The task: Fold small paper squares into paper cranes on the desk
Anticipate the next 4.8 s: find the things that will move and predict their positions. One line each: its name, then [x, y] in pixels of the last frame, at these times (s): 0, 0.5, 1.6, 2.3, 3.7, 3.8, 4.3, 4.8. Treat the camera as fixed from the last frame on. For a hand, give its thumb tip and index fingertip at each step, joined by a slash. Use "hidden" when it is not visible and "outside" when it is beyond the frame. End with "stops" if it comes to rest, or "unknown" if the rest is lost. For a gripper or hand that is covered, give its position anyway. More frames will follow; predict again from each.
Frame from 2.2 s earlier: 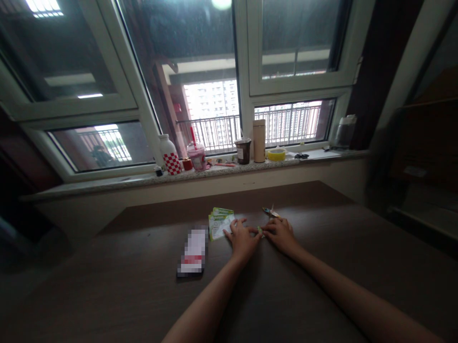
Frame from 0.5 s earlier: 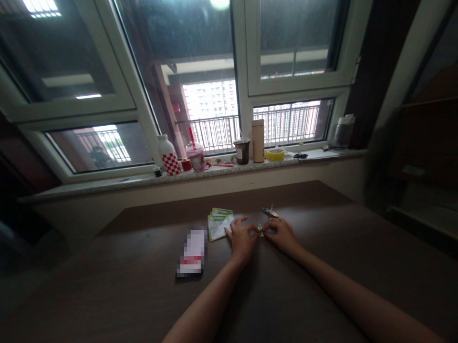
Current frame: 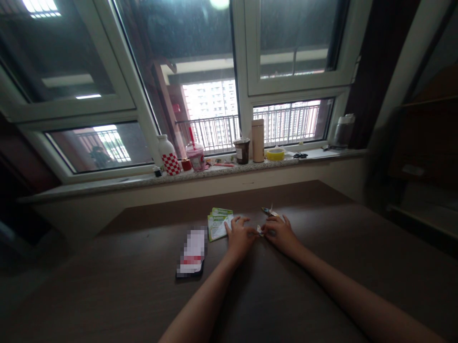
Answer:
right hand: [266, 234]/[262, 234] [269, 235]/[262, 235] [262, 230]/[261, 224] [262, 229]/[263, 230] stops

